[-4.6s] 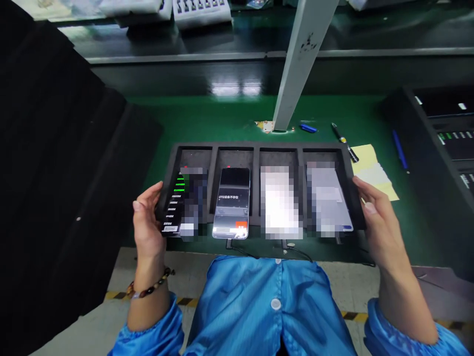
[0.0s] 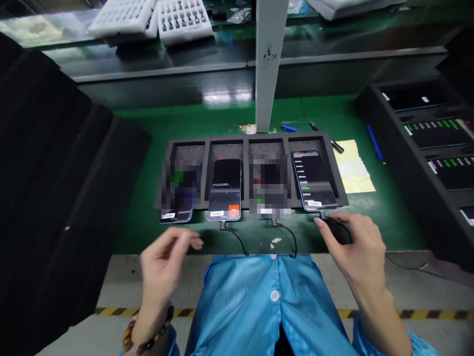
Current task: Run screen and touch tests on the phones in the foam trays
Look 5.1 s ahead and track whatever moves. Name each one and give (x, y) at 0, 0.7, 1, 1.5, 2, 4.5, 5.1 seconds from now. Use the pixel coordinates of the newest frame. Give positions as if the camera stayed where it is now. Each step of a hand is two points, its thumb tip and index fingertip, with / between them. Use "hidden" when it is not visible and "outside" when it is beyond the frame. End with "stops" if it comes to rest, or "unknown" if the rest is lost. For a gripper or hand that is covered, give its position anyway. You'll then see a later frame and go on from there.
blue pen: (376, 143) (376, 143) (376, 143) (403, 142) (443, 140) (336, 240) (317, 225)
left hand: (183, 233)/(201, 235) (226, 222)/(237, 227) (226, 222)/(234, 229) unknown
right hand: (319, 222)/(331, 220) (316, 222)/(322, 219) (352, 160)/(353, 163) (348, 135)/(359, 129) (450, 127)/(426, 117) (298, 211)/(310, 221) (284, 204)/(300, 224)

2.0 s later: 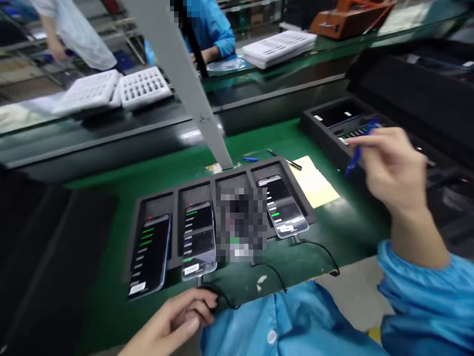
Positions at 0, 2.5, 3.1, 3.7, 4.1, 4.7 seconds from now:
blue pen: (358, 153) (294, 271) (279, 258) (284, 258) (238, 279) (231, 283)
right hand: (358, 144)/(341, 138) (268, 246)/(280, 254) (256, 240)/(274, 258) (259, 239)/(279, 258) (217, 263)/(234, 268) (213, 264)/(229, 282)

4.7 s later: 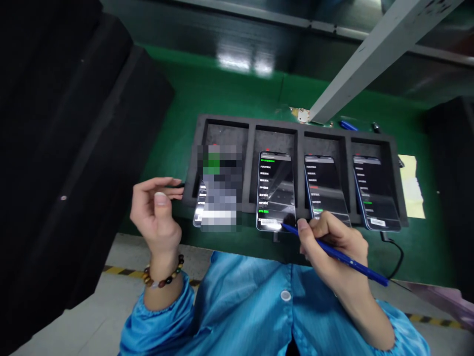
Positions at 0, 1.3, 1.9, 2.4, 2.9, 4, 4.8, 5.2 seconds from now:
blue pen: (335, 254) (409, 181) stops
short black USB cable: (278, 242) (278, 242) (286, 246) (293, 253) (310, 267) (285, 291) (217, 244) (216, 241)
short black USB cable: (325, 237) (325, 237) (325, 237) (325, 237) (352, 266) (472, 238) stops
short black USB cable: (400, 252) (400, 252) (416, 252) (395, 266) (388, 285) outside stops
left hand: (163, 190)/(168, 181) (258, 252)/(269, 247) (283, 236)/(289, 238) (296, 235)/(290, 251) (315, 254)/(318, 274) (278, 291)/(282, 287) (210, 127)/(214, 141) (212, 133)/(218, 152)
right hand: (299, 222)/(322, 249) (441, 223)/(445, 210) (377, 236)/(380, 236) (348, 253)/(361, 250) (347, 261)/(350, 271) (438, 168)/(443, 168) (214, 258)/(215, 243) (211, 253)/(217, 246)

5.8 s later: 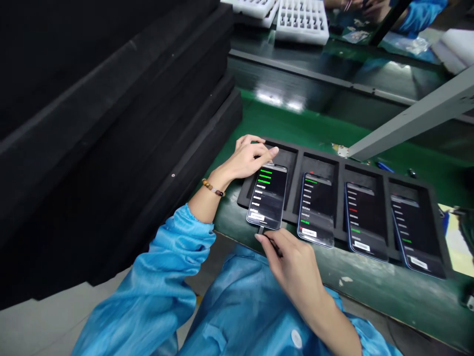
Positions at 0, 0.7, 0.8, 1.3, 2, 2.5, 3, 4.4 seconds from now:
left hand: (279, 151)/(272, 167) (277, 153)/(271, 164) (277, 153)/(272, 164) (272, 169)/(278, 151) (273, 185)/(280, 151) (270, 199)/(282, 153) (275, 177)/(280, 143) (286, 116)/(274, 131)
right hand: (262, 237)/(263, 242) (260, 233)/(269, 245) (261, 232)/(270, 244) (353, 267)/(352, 269) (321, 270)/(328, 287) (319, 269)/(329, 284) (318, 268)/(332, 287) unknown

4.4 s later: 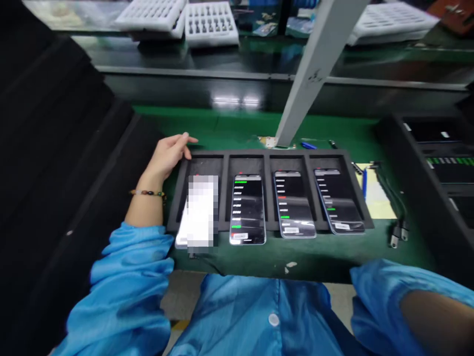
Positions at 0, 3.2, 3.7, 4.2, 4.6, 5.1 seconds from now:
blue pen: (364, 184) (364, 184) (332, 206) (262, 255) (207, 248) (206, 251)
left hand: (191, 128)/(197, 142) (167, 212)/(166, 200) (167, 206)/(172, 196) (162, 218)/(175, 206) (154, 220)/(176, 209) (150, 223)/(176, 209)

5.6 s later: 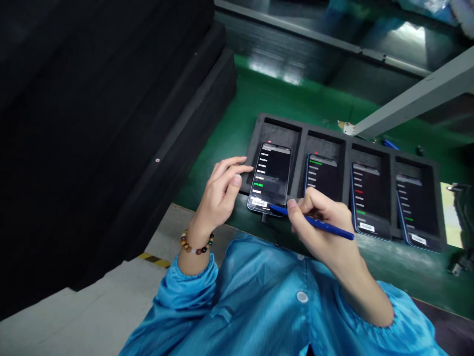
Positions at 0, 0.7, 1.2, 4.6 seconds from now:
blue pen: (313, 222) (320, 223) outside outside
short black USB cable: (272, 226) (272, 226) (273, 228) outside
left hand: (240, 177)/(254, 170) (240, 175)/(254, 169) (251, 219)/(262, 218) (270, 147)/(234, 114)
right hand: (289, 202)/(307, 223) (289, 202)/(308, 225) outside unknown

